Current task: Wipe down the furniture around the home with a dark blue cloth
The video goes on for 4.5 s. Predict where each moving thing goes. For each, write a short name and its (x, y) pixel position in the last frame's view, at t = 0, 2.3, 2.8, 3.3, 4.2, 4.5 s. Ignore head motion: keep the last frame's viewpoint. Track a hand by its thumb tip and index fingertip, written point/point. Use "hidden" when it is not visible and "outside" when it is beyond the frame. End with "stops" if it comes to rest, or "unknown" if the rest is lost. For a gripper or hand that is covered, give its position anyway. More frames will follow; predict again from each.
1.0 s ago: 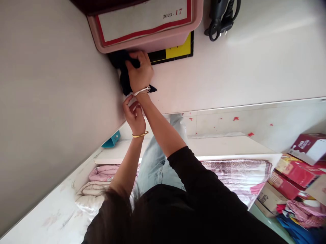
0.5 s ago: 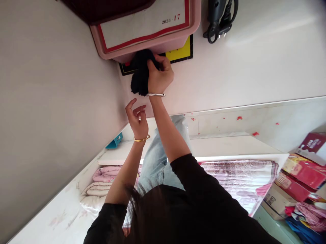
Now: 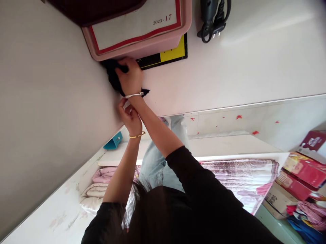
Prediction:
dark blue cloth: (115, 75) (156, 69) (162, 68) (164, 70) (148, 22) (96, 29)
left hand: (133, 108)/(127, 98) (130, 61)/(139, 63) unknown
right hand: (123, 66)/(124, 61) (189, 90)/(193, 88) (189, 92)/(193, 89) (188, 93)/(192, 90) (160, 47)/(148, 30) (122, 58)/(110, 50)

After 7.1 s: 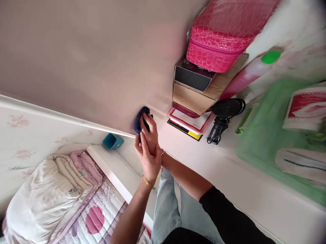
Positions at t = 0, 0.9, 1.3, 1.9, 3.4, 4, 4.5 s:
dark blue cloth: (141, 119) (138, 108) (130, 98) (128, 114) (194, 161) (180, 140) (172, 133)
left hand: (154, 140)/(140, 126) (156, 140)/(142, 126) (152, 137)/(134, 123) (144, 141)/(126, 132) (179, 147)/(177, 145) (184, 142)/(183, 134) (170, 134)/(169, 126)
right hand: (135, 126)/(137, 106) (138, 128)/(136, 109) (131, 125)/(128, 101) (123, 134)/(114, 119) (208, 158)/(210, 152) (178, 144)/(183, 136) (166, 137)/(166, 130)

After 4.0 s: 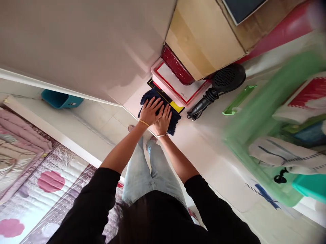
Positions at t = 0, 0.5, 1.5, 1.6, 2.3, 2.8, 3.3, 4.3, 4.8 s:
dark blue cloth: (159, 110) (151, 100) (162, 155) (162, 156) (167, 142) (145, 119) (173, 149) (149, 126) (169, 133)
left hand: (163, 113)/(164, 103) (148, 100)/(148, 89) (158, 153)/(162, 153) (157, 154)/(160, 153) (158, 146)/(155, 146) (144, 126)/(144, 126) (171, 149)/(170, 151) (151, 132)/(152, 134) (165, 147)/(160, 141)
right hand: (155, 115)/(163, 106) (142, 104)/(143, 94) (162, 161)/(162, 151) (165, 161)/(166, 153) (168, 139)/(170, 139) (139, 117)/(145, 117) (174, 148)/(176, 150) (149, 125)/(151, 127) (166, 134)/(173, 125)

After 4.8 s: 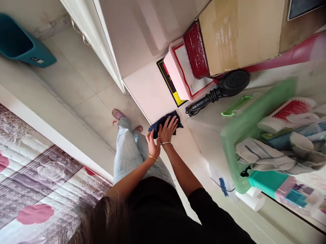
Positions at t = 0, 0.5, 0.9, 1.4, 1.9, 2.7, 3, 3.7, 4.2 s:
dark blue cloth: (164, 123) (145, 78) (136, 87) (140, 107) (167, 137) (139, 118) (157, 152) (154, 118) (151, 107)
left hand: (157, 136)/(153, 129) (144, 99)/(142, 89) (136, 110)/(136, 101) (143, 122)/(143, 115) (154, 145)/(157, 144) unknown
right hand: (161, 123)/(169, 116) (146, 79)/(151, 67) (138, 87)/(128, 78) (140, 101)/(133, 98) (173, 133)/(170, 127) (141, 118)/(132, 118) (159, 144)/(152, 144) (155, 112)/(150, 104) (154, 107)/(148, 99)

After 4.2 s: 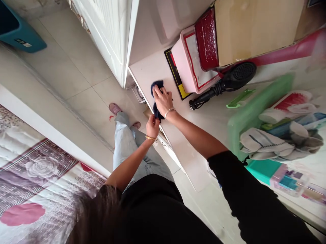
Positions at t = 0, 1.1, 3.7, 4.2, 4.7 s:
dark blue cloth: (157, 98) (157, 104) (154, 61) (136, 76) (149, 115)
left hand: (157, 117)/(157, 118) (151, 92)/(150, 93) (152, 81)/(154, 71) (139, 91)/(134, 89) (149, 119)/(146, 123)
right hand: (160, 99)/(153, 90) (160, 105)/(163, 103) (146, 69)/(144, 54) (139, 84)/(126, 75) (154, 113)/(144, 111)

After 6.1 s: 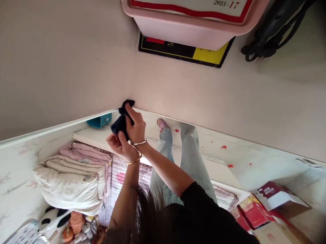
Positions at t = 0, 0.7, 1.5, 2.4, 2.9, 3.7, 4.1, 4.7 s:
dark blue cloth: (123, 119) (122, 120) (126, 97) (115, 109) (98, 108) (45, 57) (95, 54) outside
left hand: (119, 133)/(118, 137) (117, 136)/(114, 138) (121, 130)/(119, 131) (106, 148)/(98, 149) (124, 150)/(114, 151) (102, 151)/(93, 152) (91, 117)/(93, 116) (97, 105)/(95, 105)
right hand: (123, 120)/(117, 105) (123, 119)/(119, 108) (127, 96)/(126, 72) (112, 95)/(100, 59) (105, 95)/(80, 64) unknown

